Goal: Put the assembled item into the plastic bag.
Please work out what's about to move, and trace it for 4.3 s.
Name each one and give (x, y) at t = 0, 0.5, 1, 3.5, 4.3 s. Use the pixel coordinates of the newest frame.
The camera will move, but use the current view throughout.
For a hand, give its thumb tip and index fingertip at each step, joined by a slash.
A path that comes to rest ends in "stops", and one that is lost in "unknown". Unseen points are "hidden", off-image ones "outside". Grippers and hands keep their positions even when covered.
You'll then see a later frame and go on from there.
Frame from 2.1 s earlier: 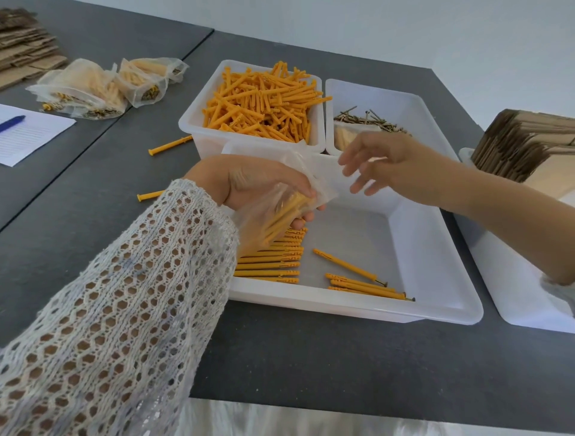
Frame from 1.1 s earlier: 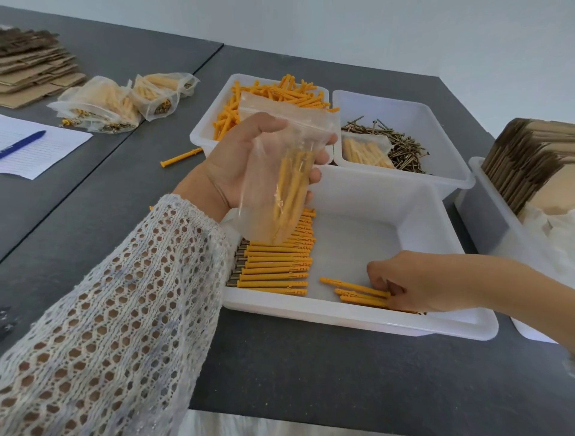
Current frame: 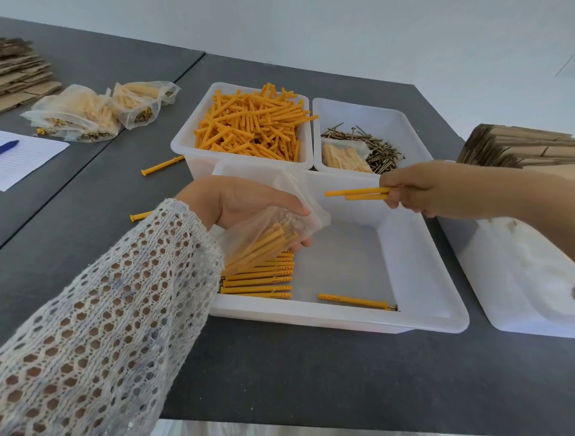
clear zip bag of yellow anchors: hidden hidden (271, 228) (271, 229) (271, 214)
pair of yellow anchors with screws: (364, 193) (307, 200) hidden hidden hidden
yellow anchor with screw: (357, 301) (357, 301) (357, 301) (315, 204) (282, 211)
right hand: (391, 195)/(395, 213) (319, 194)/(321, 211) (354, 187)/(331, 187) (302, 203)/(297, 204) (331, 157)/(309, 166)

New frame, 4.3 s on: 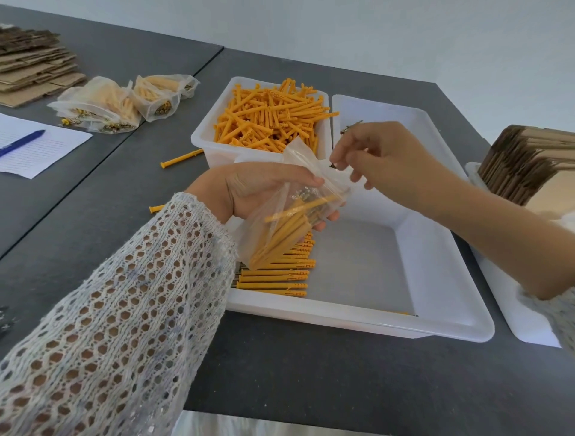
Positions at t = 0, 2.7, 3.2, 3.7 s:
clear zip bag of yellow anchors: (289, 211) (289, 226) stops
right hand: (354, 155)/(331, 164) (355, 195)/(353, 211) (351, 210)/(350, 222) (349, 192)/(326, 177)

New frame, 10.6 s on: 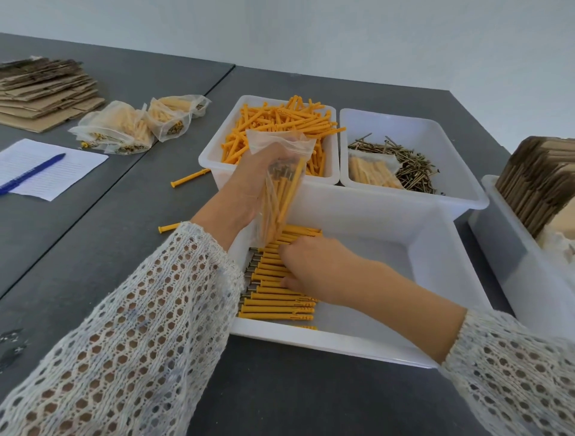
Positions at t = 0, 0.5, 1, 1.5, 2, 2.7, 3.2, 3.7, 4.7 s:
clear zip bag of yellow anchors: (280, 187) (274, 183) (281, 188) (284, 193) (285, 195) (280, 188) (281, 189) (285, 197) (286, 199)
small bunch of yellow anchors with screws: (274, 284) (274, 279) (323, 253) (303, 94) hidden hidden hidden hidden hidden
small bunch of yellow anchors with screws: hidden hidden (289, 261) (289, 261) (289, 261) (283, 257) (343, 241) (297, 106) hidden
left hand: (291, 154)/(299, 148) (283, 147)/(291, 141) (293, 153)/(303, 152) (306, 174)/(313, 157) (307, 173)/(312, 149) (300, 166)/(298, 139) (299, 164)/(299, 139) (308, 176)/(313, 160) (300, 159)/(313, 149)
right hand: (280, 275)/(290, 264) (281, 282)/(296, 282) (315, 262)/(323, 266) (295, 108)/(297, 117) (344, 133)/(329, 149) (302, 255)/(299, 260) (337, 248)/(344, 251) (287, 109)/(282, 127) (336, 161)/(315, 143)

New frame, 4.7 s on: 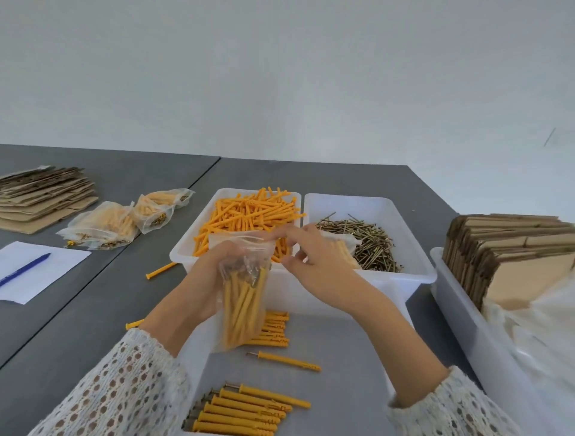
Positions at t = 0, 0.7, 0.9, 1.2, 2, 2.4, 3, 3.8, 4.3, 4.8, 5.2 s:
clear zip bag of yellow anchors: (243, 291) (343, 303) (341, 303) (330, 298) (325, 298) (328, 298) (327, 299) (325, 298) (322, 299) (323, 301) (324, 303)
left hand: (251, 256)/(268, 242) (335, 262)/(338, 257) (325, 270)/(310, 270) (312, 257)/(309, 258) (298, 252)/(296, 260) (305, 261)/(304, 259) (304, 254)/(299, 253) (309, 252)/(309, 252) (312, 251)/(312, 253) (311, 247)/(311, 253) (312, 249)/(306, 257)
right hand: (286, 253)/(264, 240) (373, 263)/(368, 265) (374, 261)/(367, 259) (366, 261)/(364, 256) (354, 260)/(356, 267) (361, 262)/(359, 266) (363, 261)/(363, 263) (349, 261)/(350, 267) (334, 251)/(335, 253) (317, 245)/(321, 254) (349, 254)/(353, 262)

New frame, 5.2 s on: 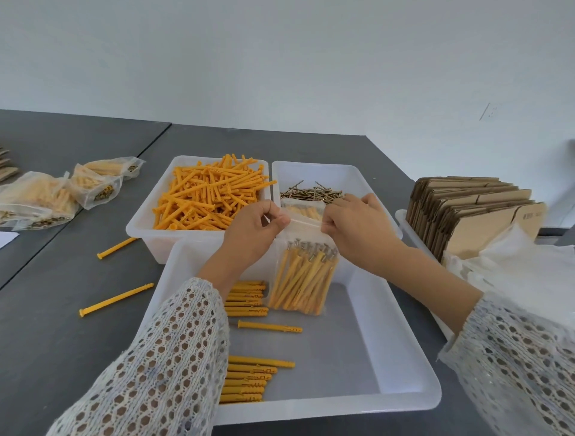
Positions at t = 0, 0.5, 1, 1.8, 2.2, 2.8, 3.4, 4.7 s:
clear zip bag of yellow anchors: (304, 267) (305, 265) (307, 254) (346, 210) stops
empty clear plastic bag: hidden hidden hidden hidden (527, 253) (521, 266) (483, 191) (260, 300)
left hand: (287, 216)/(282, 224) (287, 215)/(284, 222) (287, 199)/(285, 218) (275, 198)/(288, 207) (278, 201)/(292, 210) (280, 212)/(296, 221) (306, 172)/(327, 192) (274, 252)/(258, 250)
right hand: (325, 218)/(328, 226) (335, 226)/(343, 232) (337, 220)/(340, 235) (357, 186)/(351, 184) (463, 163)/(447, 173) (521, 275)/(521, 270) (535, 168)/(505, 182) (270, 286)/(264, 288)

